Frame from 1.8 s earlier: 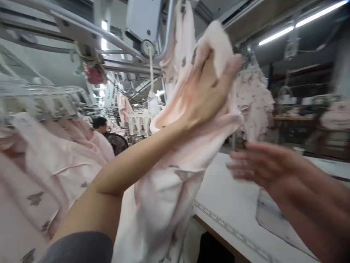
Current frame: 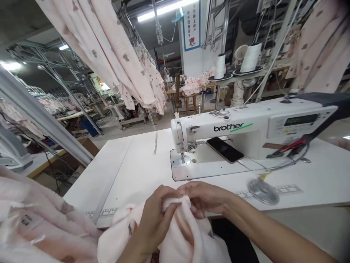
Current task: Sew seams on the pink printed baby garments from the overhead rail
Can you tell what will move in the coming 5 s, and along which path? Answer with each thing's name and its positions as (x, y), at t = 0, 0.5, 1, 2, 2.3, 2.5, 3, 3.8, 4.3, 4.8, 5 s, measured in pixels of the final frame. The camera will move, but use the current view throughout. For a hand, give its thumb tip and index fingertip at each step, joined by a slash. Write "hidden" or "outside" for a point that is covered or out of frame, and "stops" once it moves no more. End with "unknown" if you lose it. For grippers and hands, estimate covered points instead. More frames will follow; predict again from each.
pink printed baby garment: (174, 235) (172, 227) (173, 229) (171, 231) (174, 225) (180, 216) (185, 202) (188, 207) (187, 208) stops
left hand: (173, 201)/(176, 192) (169, 191)/(170, 179) (173, 194)/(173, 178) (175, 192)/(176, 181) (180, 184)/(181, 183) (181, 170)/(180, 172) (181, 162)/(182, 164) (180, 159)/(182, 161) (179, 158)/(182, 158) (179, 158)/(181, 155) (179, 158)/(181, 154)
right hand: (180, 194)/(185, 201) (190, 185)/(188, 188) (183, 188)/(185, 192) (183, 195)/(179, 204) (184, 184)/(186, 189) (186, 169)/(189, 173) (189, 161)/(190, 163) (189, 159)/(190, 159) (189, 158)/(191, 159) stops

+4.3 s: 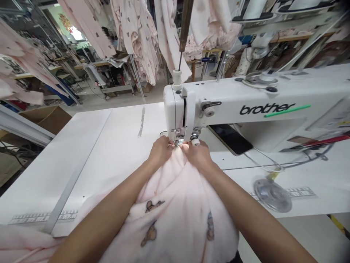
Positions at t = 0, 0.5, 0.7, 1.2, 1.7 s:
right hand: (183, 145)/(185, 146) (183, 143)/(184, 144) (182, 143)/(184, 143) (188, 140)/(187, 148) (190, 141)/(188, 144)

